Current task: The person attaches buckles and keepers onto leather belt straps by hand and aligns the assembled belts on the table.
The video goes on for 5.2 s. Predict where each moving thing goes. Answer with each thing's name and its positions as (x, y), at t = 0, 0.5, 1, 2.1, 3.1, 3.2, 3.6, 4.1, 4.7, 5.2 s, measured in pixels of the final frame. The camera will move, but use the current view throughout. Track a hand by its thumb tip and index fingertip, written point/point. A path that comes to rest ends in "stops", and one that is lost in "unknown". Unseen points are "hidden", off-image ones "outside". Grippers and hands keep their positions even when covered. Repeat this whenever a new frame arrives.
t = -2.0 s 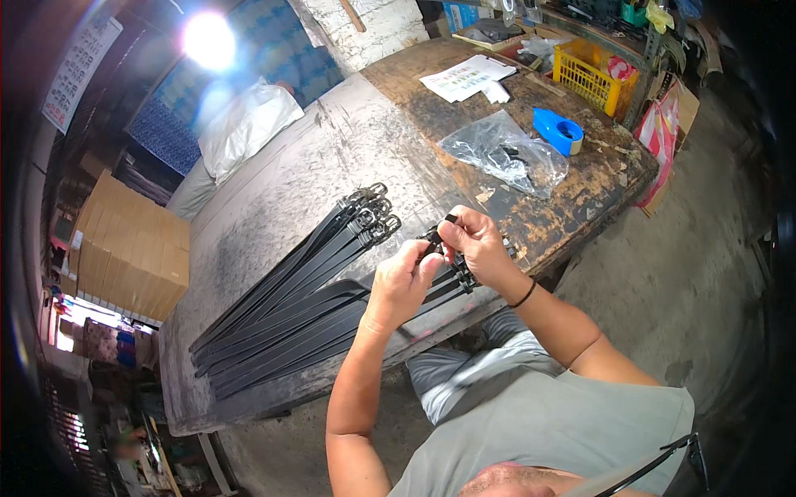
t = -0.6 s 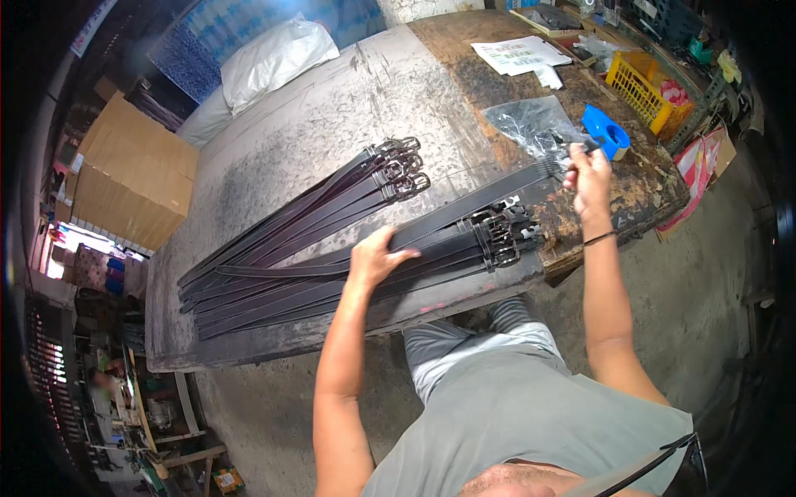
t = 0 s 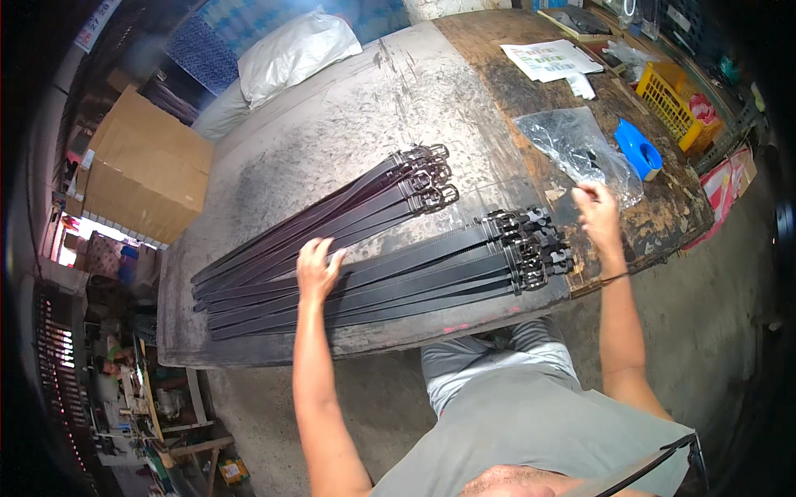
black leather belt with buckle: hidden hidden (341, 235) (338, 274) (375, 287) (374, 288) (375, 286) (392, 292) (393, 291) (394, 280)
small black plastic hang tag: hidden (593, 172) (593, 161) (468, 278) (541, 228) (535, 234) (535, 251) (542, 254) (554, 264) (553, 233)
left hand: (348, 252)/(332, 237) (399, 172)/(378, 159) (458, 227)/(442, 197) (460, 284)/(481, 277) (511, 245)/(513, 235) (511, 245)/(511, 238) (524, 262)/(527, 237) (537, 297)/(530, 286) (542, 274)/(528, 275) (525, 254)/(510, 255)
right hand: (577, 192)/(578, 189) (605, 185)/(601, 178) (605, 176)/(604, 169) (474, 280)/(462, 267) (534, 226)/(538, 225) (532, 231)/(536, 231) (524, 265)/(533, 257) (552, 239)/(541, 251) (554, 262)/(553, 259) (570, 219)/(564, 220)

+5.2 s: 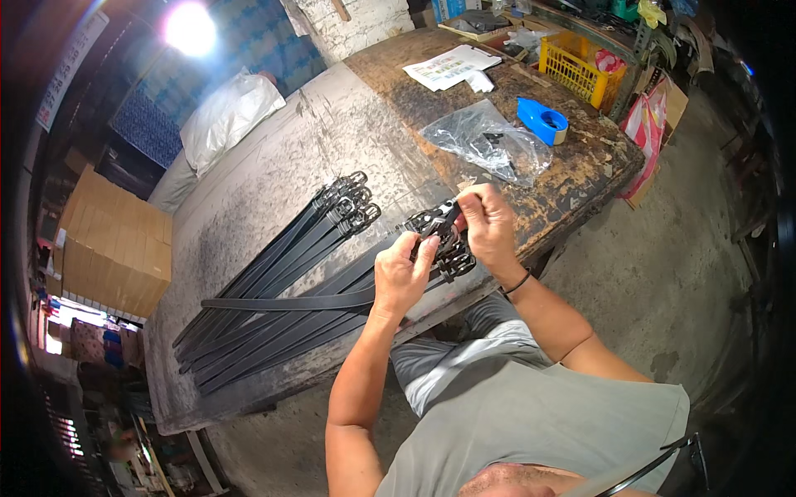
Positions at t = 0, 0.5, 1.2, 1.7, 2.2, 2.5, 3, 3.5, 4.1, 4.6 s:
black leather belt with buckle: hidden hidden hidden hidden (275, 284) (287, 288) (298, 309) (311, 307) (322, 295) (323, 282)
small black plastic hang tag: (450, 214) (507, 171) hidden hidden hidden hidden hidden hidden hidden hidden
small black plastic hang tag: hidden hidden hidden hidden (493, 144) (511, 142) (410, 245) (414, 232) (422, 221) (426, 232)
left hand: (433, 240)/(423, 247) (425, 274)/(393, 258) (315, 295)/(294, 282) (338, 227)/(323, 218) (348, 201)/(353, 214) (367, 221)/(369, 231) (380, 244)/(395, 226) (397, 237)/(411, 233) (410, 236)/(408, 227) (422, 261)/(423, 244)
right hand: (461, 195)/(459, 199) (513, 154)/(512, 160) (477, 180)/(483, 177) (527, 162)/(523, 159) (509, 153)/(511, 151) (525, 153)/(524, 150) (406, 249)/(398, 242) (420, 233)/(412, 219) (423, 219)/(424, 215) (435, 222)/(428, 227)

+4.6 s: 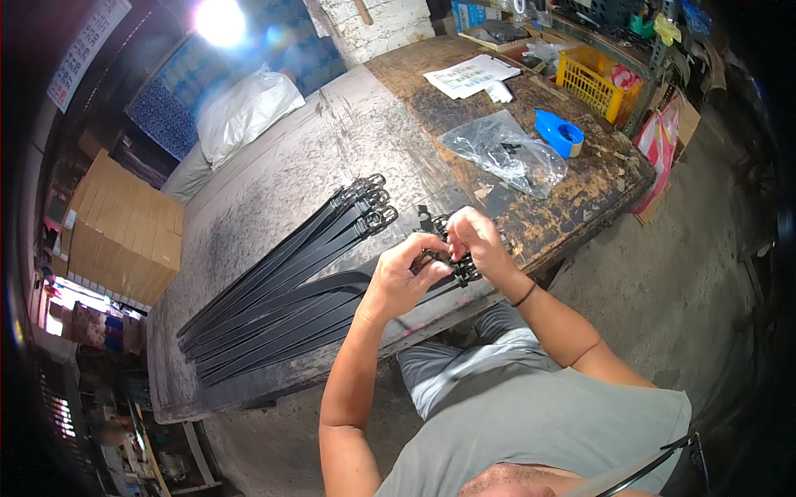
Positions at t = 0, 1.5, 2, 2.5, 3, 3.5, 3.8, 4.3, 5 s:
black leather belt with buckle: (338, 281) (342, 287) (369, 323) (361, 320) (361, 320) (361, 320) (361, 320) hidden hidden
black leather belt with buckle: hidden hidden hidden hidden hidden hidden (281, 248) (284, 285) (299, 323)
small black plastic hang tag: (445, 236) (467, 205) (523, 241) hidden hidden hidden hidden hidden hidden
small black plastic hang tag: hidden hidden hidden hidden hidden hidden hidden (521, 159) (412, 294)
left hand: (440, 264)/(442, 248) (428, 250)/(414, 246) (297, 355)/(279, 355) (421, 318)/(396, 282) (415, 287)/(394, 257) (337, 215)/(319, 208) (333, 217)/(315, 208) (323, 264)/(324, 265) (404, 286)/(415, 284)
right hand: (455, 226)/(447, 232) (450, 215)/(458, 202) (515, 241)/(521, 234) (467, 429)/(459, 427) (545, 442)/(512, 460) (542, 200)/(544, 221) (536, 177)/(535, 176) (540, 174)/(542, 175) (413, 281)/(399, 273)

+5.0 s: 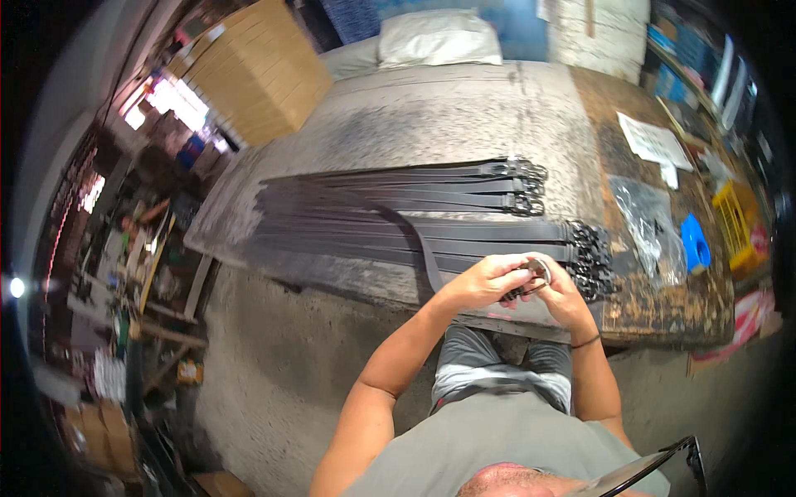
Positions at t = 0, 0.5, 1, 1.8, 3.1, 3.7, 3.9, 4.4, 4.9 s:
black leather belt with buckle: (420, 242) (406, 244) (436, 262) (473, 261) (521, 254) (470, 261) (470, 261) hidden hidden
black leather belt with buckle: hidden hidden hidden hidden hidden hidden hidden (420, 198) (411, 225)
small black plastic hang tag: (527, 286) (568, 254) (555, 261) (568, 267) (695, 283) hidden hidden hidden hidden
left hand: (530, 275)/(537, 279) (557, 268)/(553, 259) (545, 270)/(560, 244) (553, 280)/(547, 279) (299, 233)/(305, 205) (331, 237)/(331, 212) (425, 212)/(424, 197) (498, 212)/(494, 190) (487, 213)/(485, 213)
right hand: (537, 276)/(528, 261) (575, 251)/(577, 249) (554, 273)/(561, 263) (566, 266)/(564, 268) (690, 276)/(692, 277) (606, 270)/(624, 261) (651, 269)/(656, 264) (651, 263)/(656, 261) (676, 275)/(675, 274)

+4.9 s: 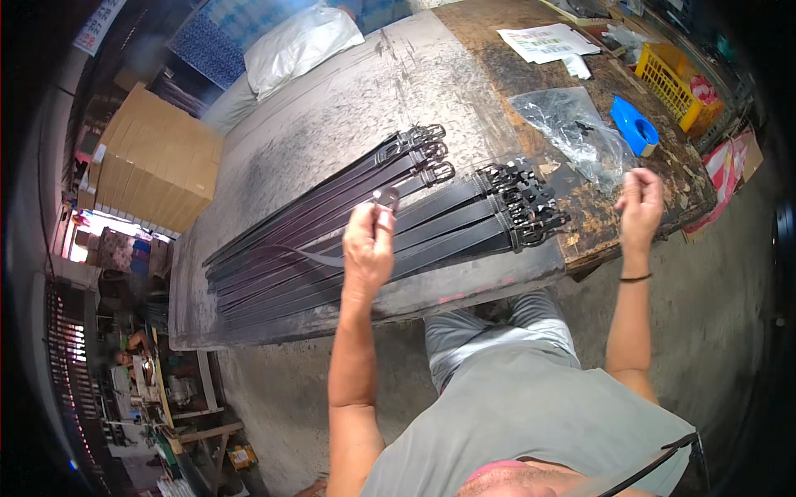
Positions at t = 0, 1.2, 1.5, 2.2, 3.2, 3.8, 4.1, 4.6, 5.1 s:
black leather belt with buckle: (321, 260) (353, 291) (355, 294) (349, 301) (362, 309) (351, 296) (347, 277) (332, 291) (332, 291)
small black plastic hang tag: (629, 180) (484, 240) (499, 228) (531, 248) (498, 252) (526, 219) (574, 179) hidden hidden
left hand: (386, 212)/(386, 212) (471, 247)/(480, 236) (477, 246)/(485, 239) (515, 276)/(513, 253) (497, 263)/(493, 262) (500, 266)/(480, 247) (266, 303)/(259, 289) (277, 318)/(268, 289) (248, 289)/(237, 292)
right hand: (625, 175)/(624, 174) (482, 245)/(483, 233) (502, 218)/(502, 212) (530, 228)/(523, 229) (504, 249)/(506, 249) (513, 220)/(526, 196) (563, 172)/(582, 157) (508, 197)/(511, 163) (485, 188)/(486, 181)

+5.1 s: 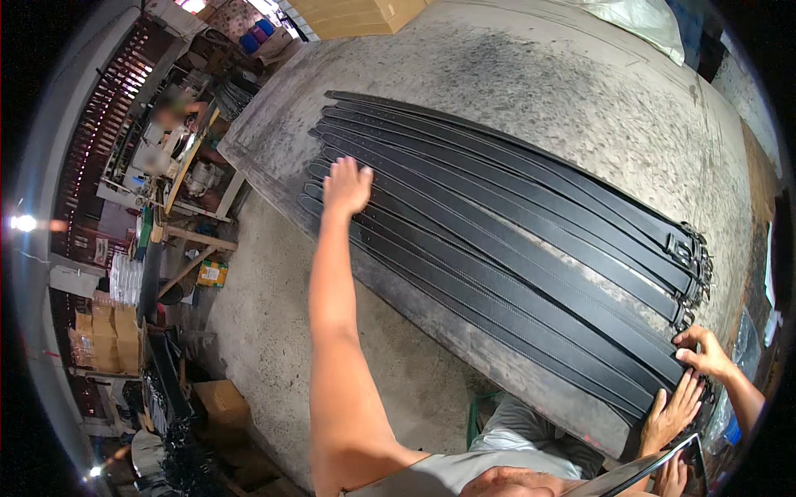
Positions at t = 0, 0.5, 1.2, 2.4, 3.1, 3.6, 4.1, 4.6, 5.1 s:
left hand: (371, 169)/(352, 157) (437, 193)/(411, 171) (601, 356)/(606, 319) (511, 393)/(509, 391) (521, 399)/(521, 400) (552, 397)/(545, 394) (573, 363)/(566, 359) (568, 365)/(558, 359) (566, 365)/(554, 363)
right hand: (678, 359)/(681, 347) (680, 366)/(684, 350) (664, 381)/(686, 367) (574, 480)/(583, 474) (582, 483)/(591, 474) (579, 496)/(580, 488) unknown

